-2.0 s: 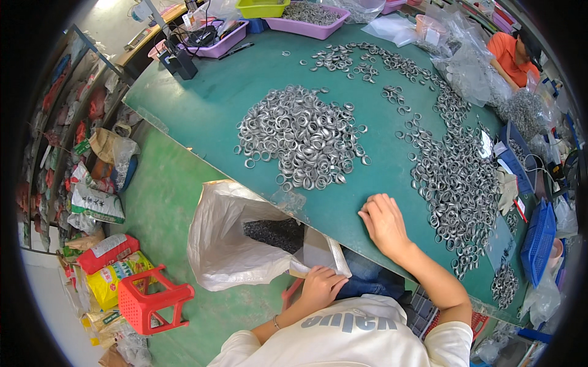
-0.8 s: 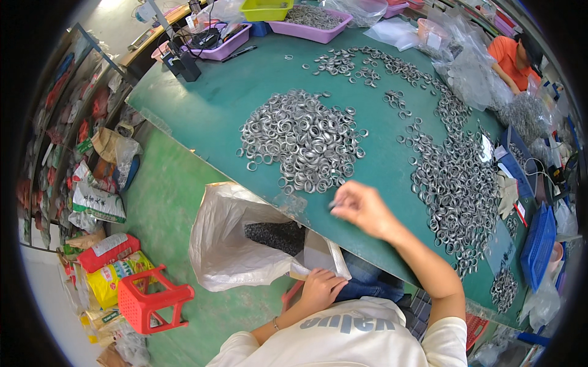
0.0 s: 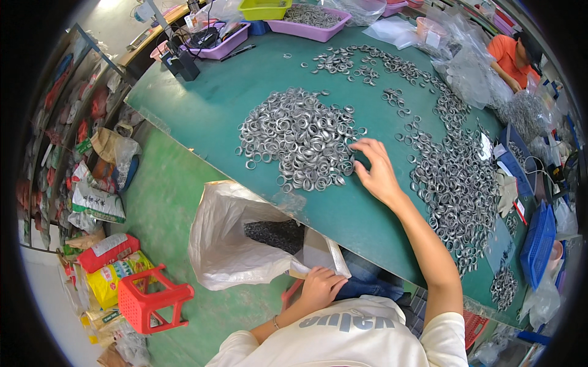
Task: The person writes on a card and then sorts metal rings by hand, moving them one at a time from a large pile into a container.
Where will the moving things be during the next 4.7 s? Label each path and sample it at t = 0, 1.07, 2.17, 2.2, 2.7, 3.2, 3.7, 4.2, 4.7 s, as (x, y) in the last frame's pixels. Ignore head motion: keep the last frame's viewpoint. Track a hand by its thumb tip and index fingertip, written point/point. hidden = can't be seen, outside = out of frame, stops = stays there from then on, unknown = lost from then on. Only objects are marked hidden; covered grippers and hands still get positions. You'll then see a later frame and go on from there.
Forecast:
silver metal ring: hidden (384, 198) (389, 207) (389, 206) (353, 213) hidden hidden hidden hidden
silver metal ring: hidden hidden (385, 188) (385, 188) (385, 188) (383, 188) (337, 211) hidden hidden
right hand: (353, 166)/(351, 148) (386, 197)/(382, 188) (386, 213)/(394, 209) (386, 213)/(394, 209) (352, 224)/(359, 216) (382, 195)/(388, 191) (339, 220)/(342, 211) (353, 194)/(355, 188) (344, 193)/(348, 189)

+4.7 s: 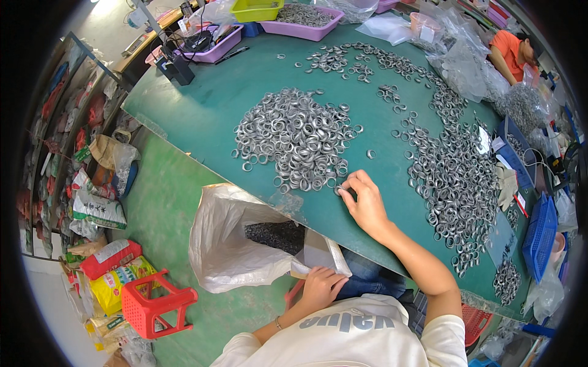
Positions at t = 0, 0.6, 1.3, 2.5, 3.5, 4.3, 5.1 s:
right hand: (341, 192)/(345, 188) (349, 169)/(351, 162) (308, 223)/(309, 213) (342, 180)/(346, 175) (342, 202)/(345, 193) (345, 191)/(348, 187) (337, 180)/(341, 176)

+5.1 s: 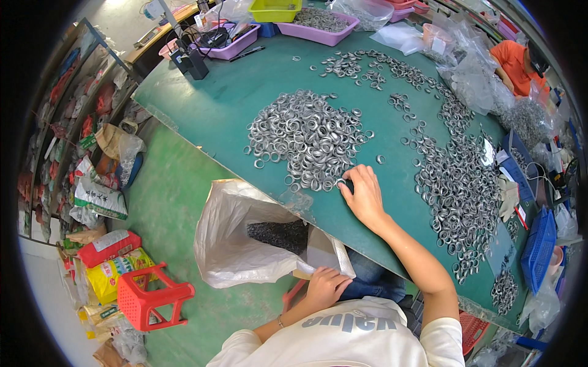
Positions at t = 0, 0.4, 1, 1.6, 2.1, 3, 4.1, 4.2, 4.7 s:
silver metal ring: hidden hidden hidden hidden (344, 176) (454, 215) hidden hidden hidden
right hand: (345, 183)/(349, 179) (346, 171)/(343, 161) (347, 182)/(347, 175) (340, 174)/(343, 170) (344, 180)/(345, 175) (454, 215)/(454, 217) (365, 169)/(367, 163) (358, 168)/(361, 163) (349, 178)/(352, 172)

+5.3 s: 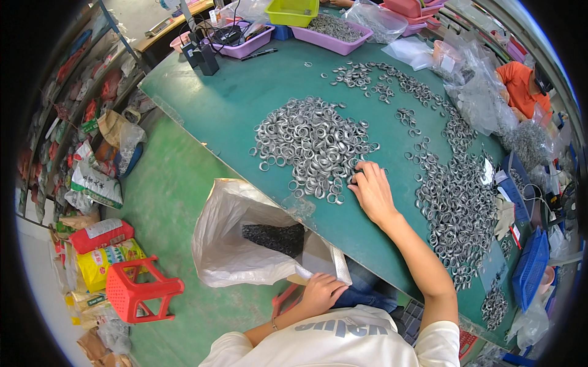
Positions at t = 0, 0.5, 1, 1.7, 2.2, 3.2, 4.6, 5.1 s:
silver metal ring: hidden hidden (371, 188) (313, 236) hidden hidden hidden hidden
silver metal ring: hidden hidden hidden hidden hidden hidden (347, 195) (326, 213)
right hand: (352, 186)/(355, 180) (341, 178)/(346, 166) (374, 189)/(373, 187) (318, 239)/(316, 233) (373, 191)/(378, 190) (368, 189)/(365, 187) (349, 196)/(350, 189) (331, 215)/(327, 208)

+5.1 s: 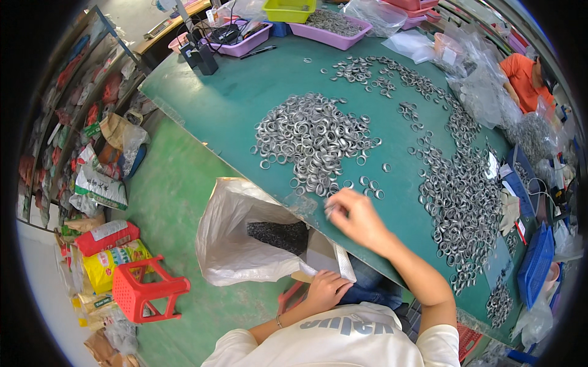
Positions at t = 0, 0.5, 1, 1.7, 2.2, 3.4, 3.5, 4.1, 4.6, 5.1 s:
right hand: (334, 212)/(329, 205) (343, 195)/(342, 189) (348, 205)/(350, 198) (335, 201)/(339, 194) (339, 193)/(343, 191) (337, 206)/(333, 194) (341, 206)/(336, 195) (382, 206)/(379, 199) (371, 208)/(370, 203) (369, 210)/(368, 202)

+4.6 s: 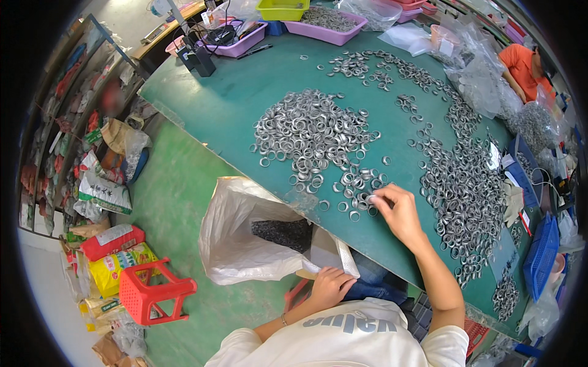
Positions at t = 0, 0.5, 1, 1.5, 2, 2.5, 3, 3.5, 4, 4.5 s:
silver metal ring: hidden hidden (383, 197) (298, 244) hidden hidden hidden hidden hidden hidden
right hand: (372, 202)/(371, 196) (370, 204)/(368, 196) (383, 196)/(381, 195) (324, 237)/(319, 227) (367, 206)/(367, 199) (356, 199)/(359, 192) (358, 217)/(357, 209) (346, 216)/(342, 210) (348, 193)/(351, 187) (359, 200)/(354, 190)

